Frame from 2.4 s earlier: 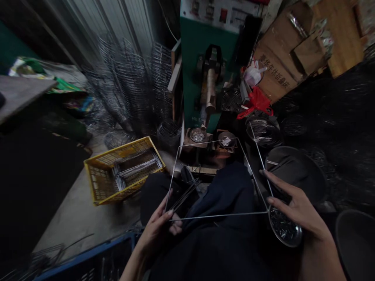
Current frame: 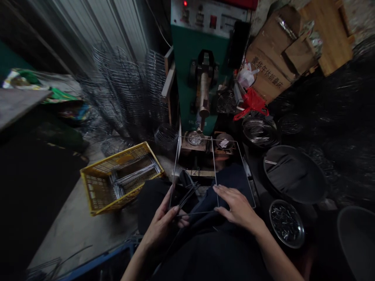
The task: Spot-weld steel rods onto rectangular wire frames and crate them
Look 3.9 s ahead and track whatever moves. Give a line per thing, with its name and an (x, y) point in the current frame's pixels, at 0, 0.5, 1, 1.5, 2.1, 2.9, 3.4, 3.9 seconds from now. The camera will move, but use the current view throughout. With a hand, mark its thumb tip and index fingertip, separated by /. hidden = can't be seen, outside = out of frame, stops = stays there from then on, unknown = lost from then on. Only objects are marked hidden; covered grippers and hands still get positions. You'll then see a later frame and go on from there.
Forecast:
rectangular wire frame: (211, 173) (212, 180) (212, 179) (209, 177) (205, 173) (206, 173) (205, 169) (204, 161)
straight steel rod: (215, 171) (223, 176) (216, 174) (227, 173) (223, 171) (208, 172) (207, 168) (206, 161)
left hand: (179, 205)/(172, 189) (180, 206)/(174, 190) (182, 207)/(174, 190) (179, 207)/(171, 190) (173, 208)/(164, 191) (171, 211)/(163, 192) (171, 206)/(162, 189) (175, 197)/(166, 180)
right hand: (218, 209)/(213, 188) (222, 203)/(218, 185) (217, 207)/(212, 188) (225, 196)/(224, 181) (224, 202)/(220, 184) (215, 214)/(207, 193) (215, 209)/(206, 189) (213, 199)/(205, 183)

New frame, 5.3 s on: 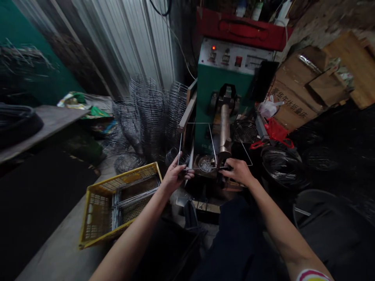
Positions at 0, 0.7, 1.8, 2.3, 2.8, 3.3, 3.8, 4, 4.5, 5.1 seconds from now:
rectangular wire frame: (213, 145) (206, 169) hidden (237, 226) (218, 212) (219, 197) (211, 187) (209, 186) (209, 183) (208, 179)
straight steel rod: (213, 145) (210, 169) hidden hidden hidden hidden hidden hidden hidden hidden
short metal pin: hidden hidden hidden hidden hidden (229, 194) (217, 184) (216, 183) (215, 180) (216, 175)
left hand: (187, 166)/(181, 154) (175, 208)/(168, 185) unknown
right hand: (221, 171)/(226, 170) (249, 189)/(248, 193) (317, 251)/(315, 238) outside outside (232, 192)/(229, 199) (220, 183)/(220, 190) (219, 182)/(218, 188) (218, 179)/(218, 185) (218, 174)/(219, 179)

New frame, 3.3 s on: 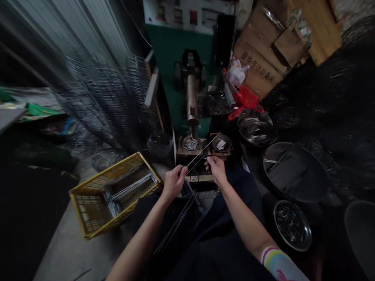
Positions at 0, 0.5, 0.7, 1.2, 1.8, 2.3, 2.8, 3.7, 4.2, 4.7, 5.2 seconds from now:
rectangular wire frame: (196, 162) (188, 156) (186, 155) (185, 153) (184, 149) (190, 147) (187, 146) (82, 187) hidden hidden hidden
short metal pin: (206, 158) (194, 153) (192, 152) (191, 150) (191, 145) (196, 143) (196, 139) hidden hidden hidden hidden
rectangular wire frame: hidden hidden hidden hidden hidden hidden hidden hidden hidden (163, 236) (164, 224)
left hand: (187, 168)/(187, 174) (177, 168)/(179, 174) (176, 169)/(179, 174) (176, 168)/(179, 172) (175, 161)/(179, 166) (179, 158)/(182, 164) (177, 150)/(178, 157) (79, 199)/(87, 200) (100, 214)/(99, 219) (147, 257)/(142, 271) (140, 234)/(136, 243)
right hand: (207, 156)/(207, 162) (196, 151)/(197, 157) (194, 150)/(195, 155) (192, 148)/(194, 153) (191, 143)/(194, 148) (196, 141)/(198, 147) (197, 137)/(198, 144) (195, 208)/(197, 211) (192, 206)/(193, 208) (207, 185)/(206, 185) (272, 172)/(274, 175)

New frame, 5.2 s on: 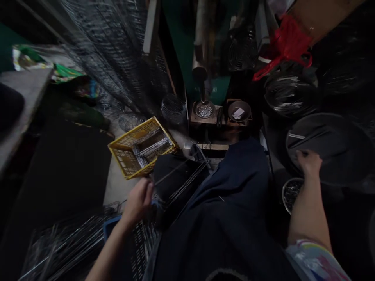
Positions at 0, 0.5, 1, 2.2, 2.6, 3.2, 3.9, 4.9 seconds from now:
rectangular wire frame: (173, 181) (192, 155) (216, 165) (198, 175) (208, 172) (212, 166) (212, 163) (210, 160)
straight steel rod: hidden hidden (308, 142) (239, 162) (247, 155) (228, 155) (226, 155) (211, 157)
left hand: (152, 185)/(151, 191) (182, 149)/(184, 152) (159, 180)/(160, 169) (162, 209)/(156, 184) (171, 203)/(167, 181) (181, 196)/(174, 173) (181, 194)/(173, 172) (178, 193)/(171, 172)
right hand: (294, 149)/(295, 153) (292, 148)/(295, 149) (305, 149)/(307, 148) (237, 198)/(235, 171) (245, 203)/(244, 172) (230, 196)/(225, 173) (223, 188)/(221, 167) (213, 191)/(209, 168)

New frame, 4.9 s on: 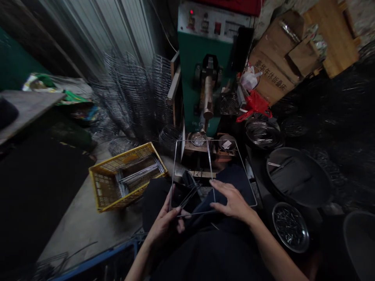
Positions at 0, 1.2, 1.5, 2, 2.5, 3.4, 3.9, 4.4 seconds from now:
rectangular wire frame: (210, 176) (208, 172) (208, 171) (208, 168) (208, 166) (198, 116) (197, 115) (194, 128)
straight steel rod: (212, 173) (210, 171) (210, 170) (211, 168) (208, 167) (198, 116) (197, 113) (195, 128)
left hand: (181, 207)/(172, 189) (180, 209)/(170, 188) (179, 207)/(169, 186) (179, 203)/(171, 183) (182, 203)/(173, 183) (179, 133)/(171, 125) (179, 133)/(172, 125) (173, 151)/(165, 141)
right hand: (213, 204)/(210, 182) (217, 212)/(209, 187) unknown

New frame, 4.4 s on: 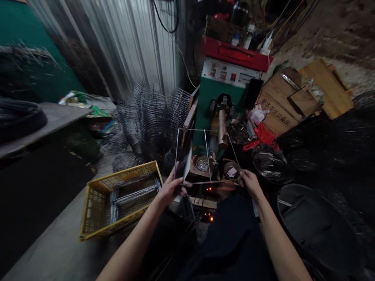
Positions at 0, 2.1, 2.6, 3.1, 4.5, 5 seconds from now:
rectangular wire frame: (206, 156) (216, 186) (218, 188) (216, 185) (211, 173) (209, 171)
straight steel rod: (207, 156) (226, 199) (225, 197) (218, 194) hidden hidden
short metal pin: hidden hidden hidden hidden (219, 177) (214, 169)
left hand: (184, 178)/(176, 165) (210, 191)/(206, 192) (212, 193)/(208, 194) (208, 189)/(205, 194) (201, 180)/(199, 187) (200, 181)/(199, 187)
right hand: (240, 171)/(238, 174) (314, 270)/(316, 273) (312, 271)/(313, 273) outside/(307, 278) (219, 176)/(219, 178) (215, 168)/(216, 173)

